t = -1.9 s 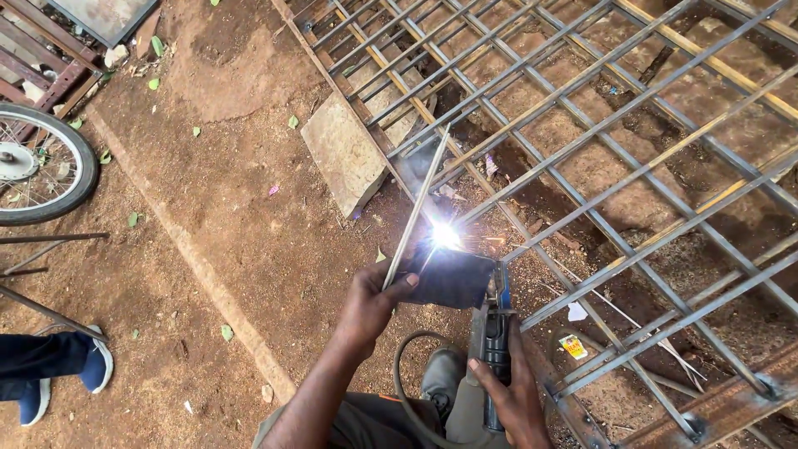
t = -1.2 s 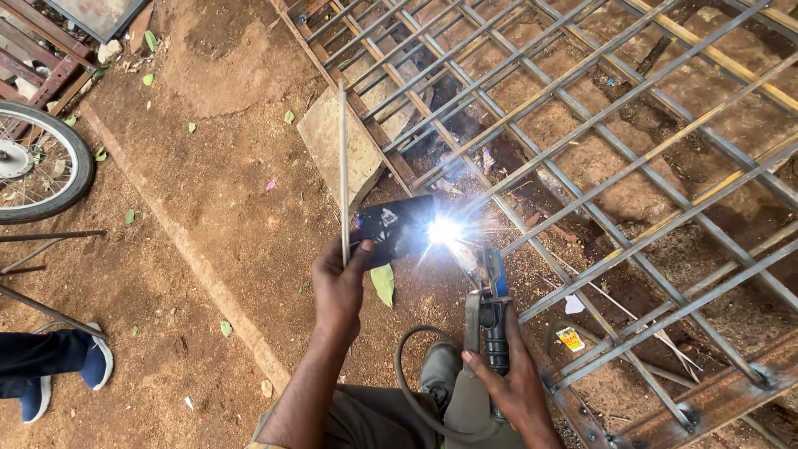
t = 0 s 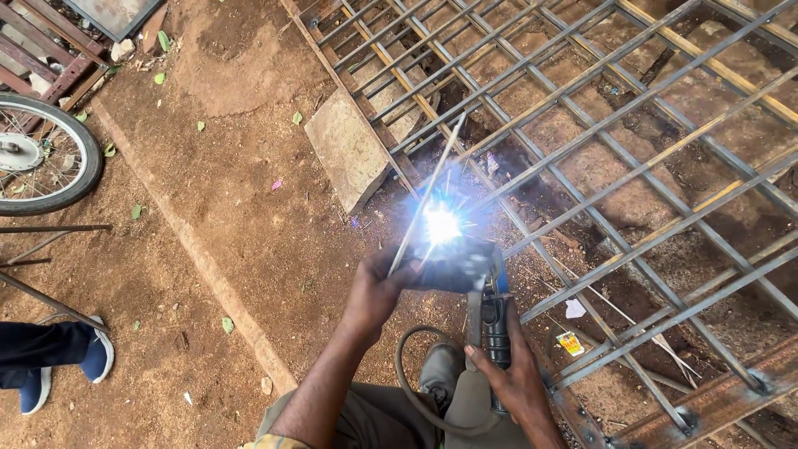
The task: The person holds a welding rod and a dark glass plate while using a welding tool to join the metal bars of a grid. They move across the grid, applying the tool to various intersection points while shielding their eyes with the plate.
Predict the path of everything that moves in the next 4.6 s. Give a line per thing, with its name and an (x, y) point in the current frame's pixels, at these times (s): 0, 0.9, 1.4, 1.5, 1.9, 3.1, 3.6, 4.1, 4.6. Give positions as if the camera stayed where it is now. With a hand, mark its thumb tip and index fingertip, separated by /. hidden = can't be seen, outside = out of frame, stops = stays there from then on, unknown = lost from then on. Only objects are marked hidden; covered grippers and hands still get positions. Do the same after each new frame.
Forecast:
welding electrode holder: (494, 324) (488, 308) (485, 309) (486, 311) (493, 323) (464, 261) stops
dark glass plate: (449, 266) (389, 223) (399, 227) (407, 234) (447, 268) (340, 191) (347, 193) (357, 196) (369, 202)
bunch of spare welding rods: (426, 196) (335, 171) (356, 169) (369, 173) (427, 194) (263, 144) (273, 145) (289, 145) (314, 147)
left hand: (416, 264)/(420, 254) (364, 241)/(361, 229) (371, 242)/(369, 231) (378, 245)/(377, 232) (414, 265)/(417, 256) (315, 220)/(305, 205) (323, 217)/(318, 204) (332, 216)/(331, 208) (346, 221)/(343, 210)
right hand: (471, 349)/(514, 304) (464, 353)/(510, 292) (458, 354)/(506, 294) (459, 351)/(507, 296) (470, 343)/(509, 297) (444, 280)/(475, 241) (443, 275)/(467, 243) stops

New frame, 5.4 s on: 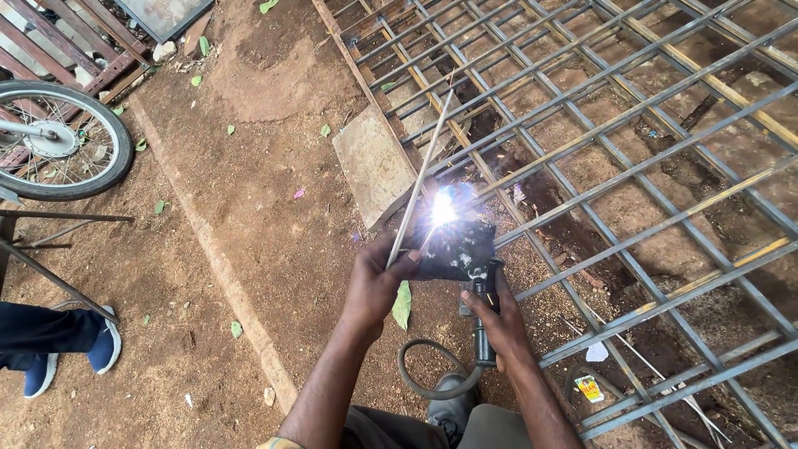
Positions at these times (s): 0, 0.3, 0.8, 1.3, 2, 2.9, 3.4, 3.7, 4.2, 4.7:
welding electrode holder: (483, 293) (483, 283) (482, 274) (478, 272) (482, 279) hidden hidden hidden outside (509, 222)
dark glass plate: (451, 251) (415, 227) (396, 219) (396, 220) (416, 213) hidden hidden hidden (143, 139) (322, 33)
bunch of spare welding rods: (419, 178) (371, 170) (348, 163) (350, 163) (373, 156) hidden hidden hidden (88, 99) outside
left hand: (416, 253)/(421, 241) (389, 243)/(386, 231) (373, 237)/(372, 228) (370, 237)/(368, 228) (390, 229)/(386, 217) unknown
right hand: (465, 298)/(489, 269) (466, 298)/(497, 267) (459, 292)/(495, 248) (455, 293)/(500, 248) (459, 303)/(499, 263) unknown

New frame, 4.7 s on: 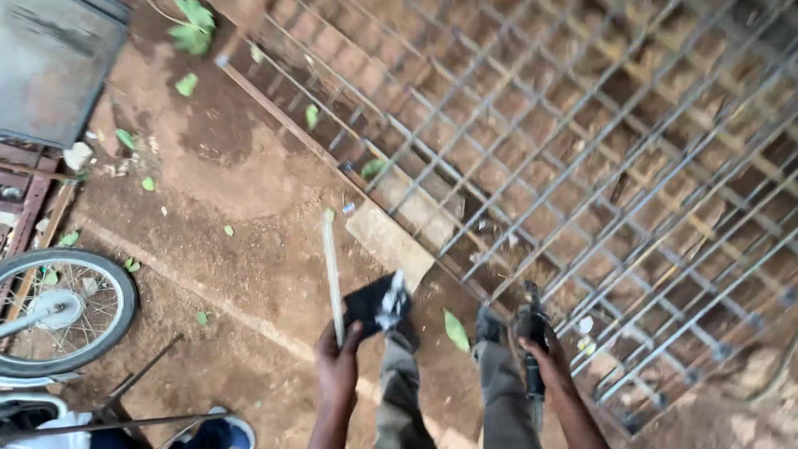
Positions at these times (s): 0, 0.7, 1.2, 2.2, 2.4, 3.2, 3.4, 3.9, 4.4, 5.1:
welding electrode holder: (532, 334) (493, 339) (492, 336) (489, 324) (488, 319) (490, 320) (489, 320) (489, 319) (496, 332) (472, 318)
dark glass plate: (375, 306) (423, 264) (435, 273) (442, 288) (453, 301) (432, 296) (429, 295) (431, 298) (465, 312) (389, 271)
bunch of spare welding rods: (333, 277) (398, 223) (412, 232) (423, 248) (436, 260) (411, 262) (406, 262) (412, 266) (451, 277) (360, 242)
left hand: (356, 325)/(353, 314) (401, 274)/(402, 268) (413, 283)/(415, 278) (423, 296)/(426, 293) (433, 305)/(434, 303) (418, 305)/(419, 304) (411, 304)/(412, 302) (417, 306)/(418, 302) (447, 314)/(447, 313) (377, 286)/(377, 280)
right hand: (526, 338)/(534, 328) (489, 337)/(492, 336) (489, 334)/(489, 335) (476, 337)/(489, 318) (473, 341)/(492, 314) (475, 340)/(490, 306) (475, 342)/(492, 305) (472, 339)/(487, 308) (490, 340)/(489, 318) (466, 317)/(473, 312)

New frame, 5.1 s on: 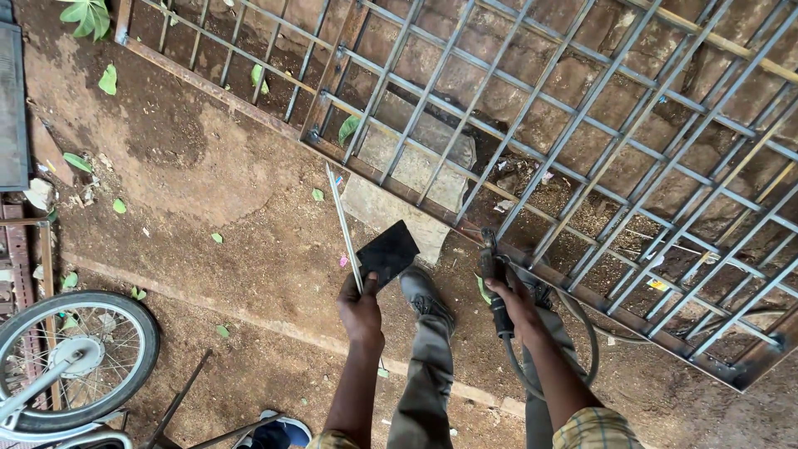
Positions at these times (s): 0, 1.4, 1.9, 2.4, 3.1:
welding electrode holder: (495, 279) (485, 267) (491, 265) (480, 264) (480, 266)
dark glass plate: (387, 254) (405, 259) (456, 263) (411, 259) (414, 258)
bunch of spare welding rods: (344, 229) (362, 235) (422, 225) (371, 230) (375, 228)
left hand: (376, 276)/(375, 269) (388, 280)/(387, 270) (430, 278)/(429, 274) (401, 276)/(402, 271) (398, 277)/(398, 273)
right hand: (488, 283)/(496, 270) (470, 278)/(482, 252) (469, 290)/(488, 243) (466, 289)/(483, 248) (465, 287)/(476, 251)

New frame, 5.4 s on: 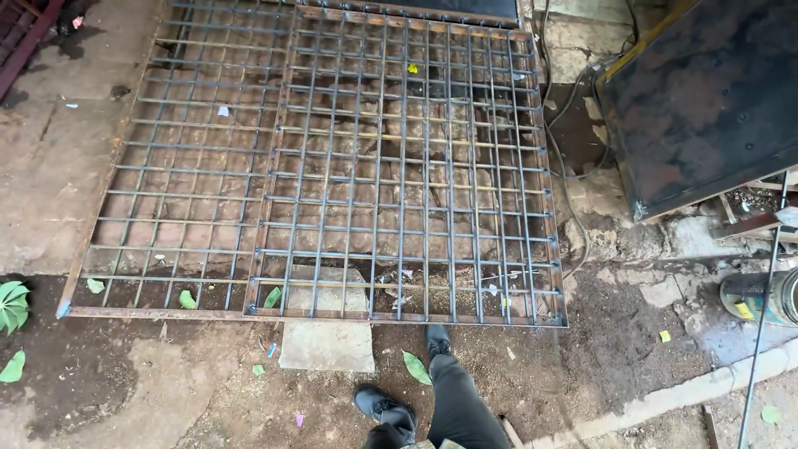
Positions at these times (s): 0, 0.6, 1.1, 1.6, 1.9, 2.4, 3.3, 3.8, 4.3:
welding electrode holder: hidden (532, 344) (513, 363) (428, 364) (392, 395) (377, 396) stops
dark glass plate: hidden hidden outside (287, 405) (288, 372) (307, 361) (314, 367) (337, 384) (316, 392)
bunch of spare welding rods: hidden hidden outside (245, 387) (247, 354) (279, 335) (286, 343) (312, 358) (287, 372)
right hand: outside/(768, 308) (580, 341)/(520, 331) (541, 346)/(509, 356) (425, 352)/(430, 353) (389, 415)/(399, 385) (373, 408)/(379, 404) (366, 408)/(371, 399) (367, 409)/(372, 402) (366, 413)/(373, 391)

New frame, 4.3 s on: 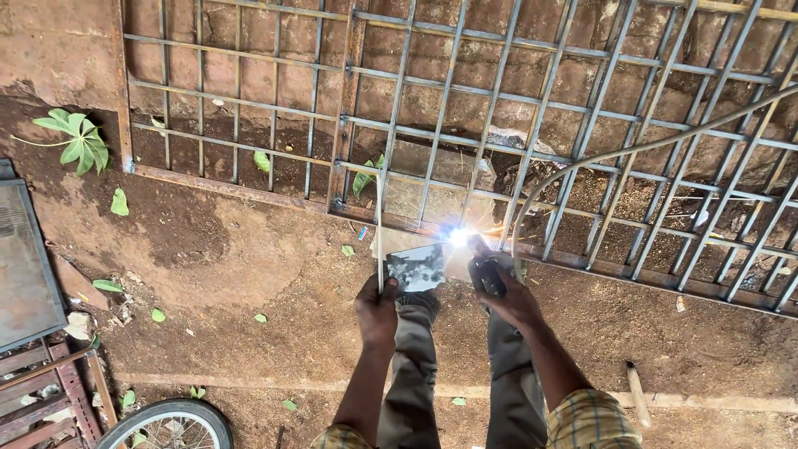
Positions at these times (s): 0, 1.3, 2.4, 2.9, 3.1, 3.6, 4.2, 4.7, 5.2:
welding electrode holder: (486, 273) (504, 274) (508, 278) (654, 266) outside (693, 423) (467, 438) (478, 417) (494, 422)
dark glass plate: (415, 268) (468, 284) hidden hidden hidden hidden hidden hidden hidden
bunch of spare welding rods: (379, 233) (438, 234) (435, 334) (448, 361) (456, 379) outside outside (239, 312) (279, 441)
left hand: (396, 282)/(396, 276) (439, 290)/(440, 288) (408, 383)/(410, 381) unknown
right hand: (476, 297)/(490, 262) (488, 287)/(491, 263) (545, 278)/(514, 271) (703, 313)/(636, 260) outside outside/(637, 382) outside/(449, 418) outside/(468, 397) outside/(485, 402)

